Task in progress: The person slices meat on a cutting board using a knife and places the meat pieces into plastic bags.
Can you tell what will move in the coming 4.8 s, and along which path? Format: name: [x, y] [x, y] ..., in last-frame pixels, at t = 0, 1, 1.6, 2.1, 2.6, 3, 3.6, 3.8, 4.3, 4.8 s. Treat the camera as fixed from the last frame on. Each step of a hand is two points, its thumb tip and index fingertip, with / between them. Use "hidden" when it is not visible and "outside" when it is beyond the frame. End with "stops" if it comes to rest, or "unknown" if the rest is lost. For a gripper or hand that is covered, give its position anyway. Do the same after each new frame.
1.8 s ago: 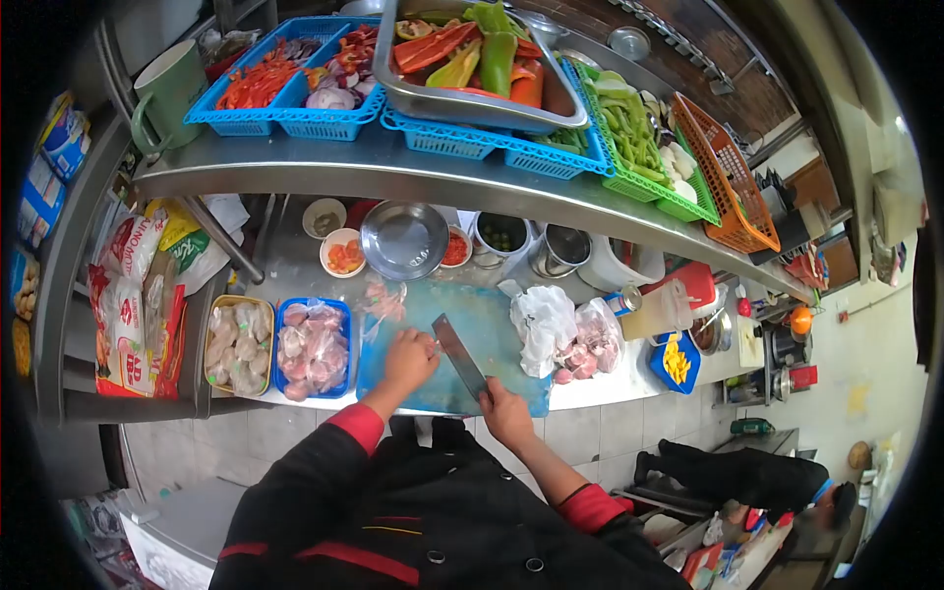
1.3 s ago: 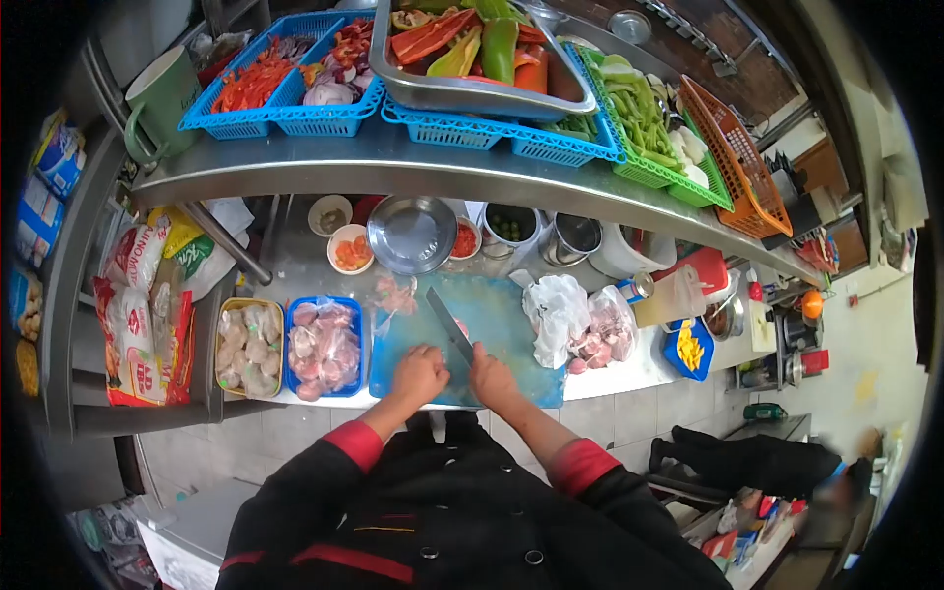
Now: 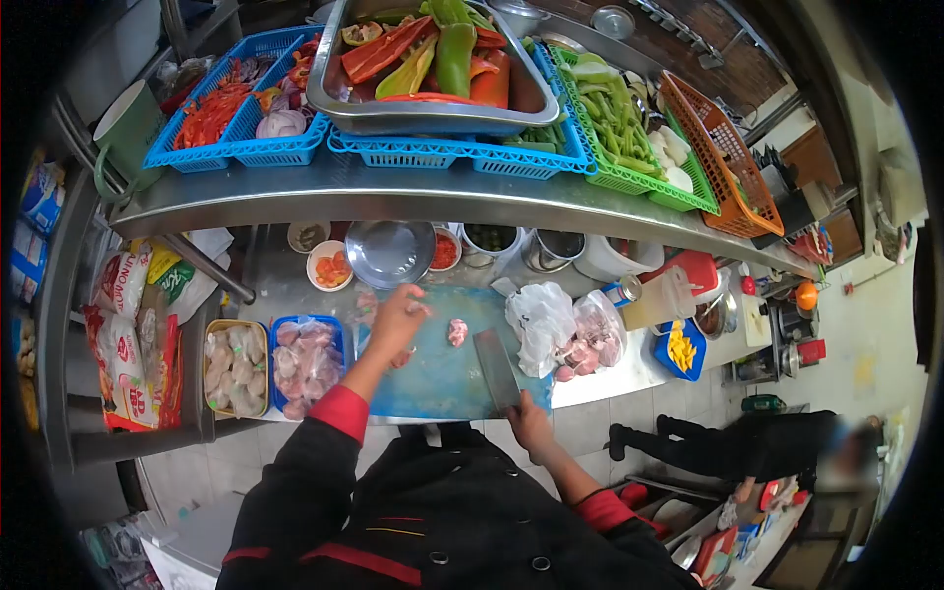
cleaver with wooden handle: [499, 376] [493, 369] [494, 365] [457, 383] [454, 389] [448, 382] [505, 386] [514, 399] [510, 395] [509, 393]
reddish piece of raw meat: [403, 357] [430, 355] [452, 353] [429, 367] [442, 364] [444, 365] [444, 365] [444, 365] [448, 360] [447, 351]
left hand: [426, 308]/[420, 305] [428, 362]/[421, 346] [448, 350]/[440, 350] [431, 367]/[425, 368] [428, 377]/[426, 375] [406, 360]/[403, 363] [369, 312]/[366, 309] [368, 301]/[364, 296] [450, 351]/[447, 349] [405, 307]/[407, 306]
right hand: [509, 405]/[519, 396] [505, 406]/[513, 398] [503, 403]/[513, 398] [480, 415]/[488, 405] [486, 422]/[486, 413] [475, 414]/[476, 403] [518, 424]/[527, 411] [528, 432]/[536, 416] [522, 429]/[531, 418] [519, 426]/[530, 411]

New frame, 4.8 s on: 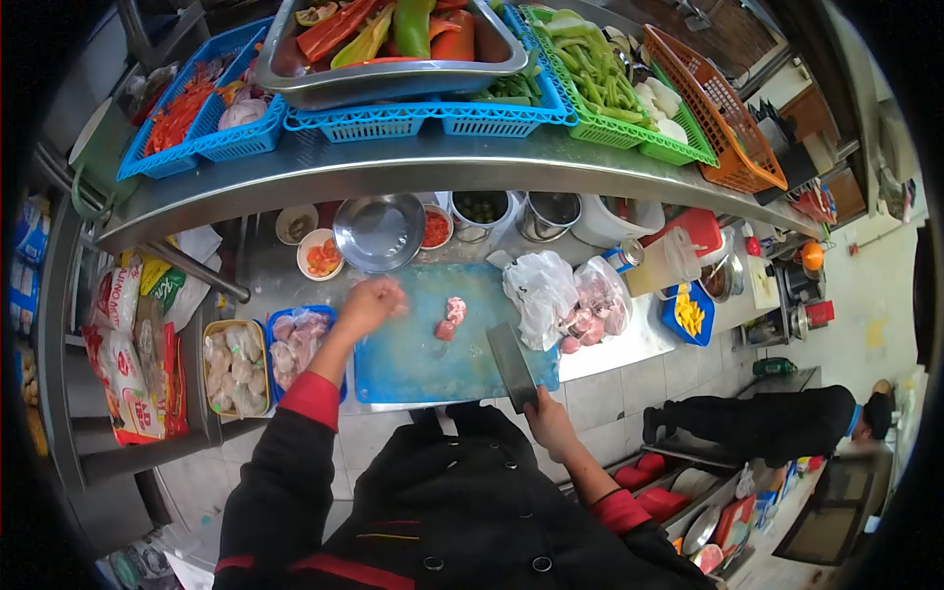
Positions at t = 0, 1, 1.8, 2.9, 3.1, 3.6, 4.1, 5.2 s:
cleaver with wooden handle: [513, 369] [517, 358] [517, 353] [493, 366] [487, 365] [481, 367] [446, 334] [504, 342]
reddish piece of raw meat: [445, 330] [445, 330] [444, 327] [457, 357] [454, 357] [456, 356] [442, 363] [415, 346]
left hand: [398, 289]/[400, 287] [379, 297]/[369, 281] [443, 321]/[437, 313] [461, 363]/[457, 360] [462, 364]/[456, 362] [461, 365]/[457, 362] [458, 371]/[455, 366] [421, 342]/[412, 338]
right hand: [526, 403]/[537, 386] [542, 386]/[546, 373] [543, 379]/[547, 364] [531, 387]/[531, 373] [525, 387]/[523, 375] [519, 389]/[511, 375] [483, 369]/[481, 353] [511, 387]/[518, 370]

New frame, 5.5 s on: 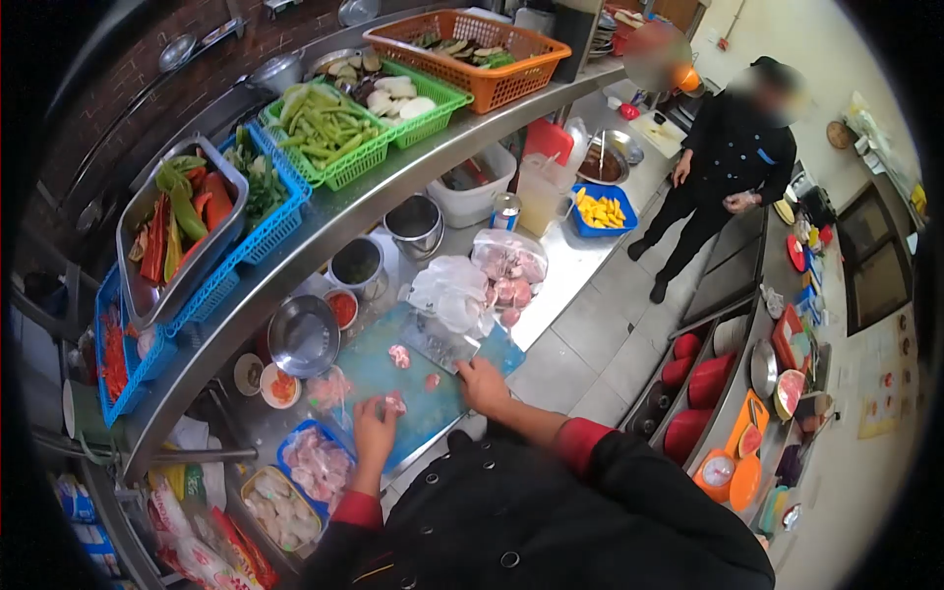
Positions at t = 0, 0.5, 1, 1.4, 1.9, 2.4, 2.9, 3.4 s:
left hand: [391, 405]/[378, 395] [450, 402]/[446, 389] [597, 346]/[593, 338] [648, 329]/[643, 321] [671, 272]/[670, 270] [675, 217]/[674, 217] [664, 198]/[659, 197] [687, 185]/[682, 185]
right hand: [464, 376]/[458, 362] [521, 389]/[519, 370] [631, 397]/[631, 389] [658, 368]/[659, 363] [659, 338]/[654, 338] [670, 294]/[667, 296] [678, 276]/[674, 279] [705, 252]/[703, 254]

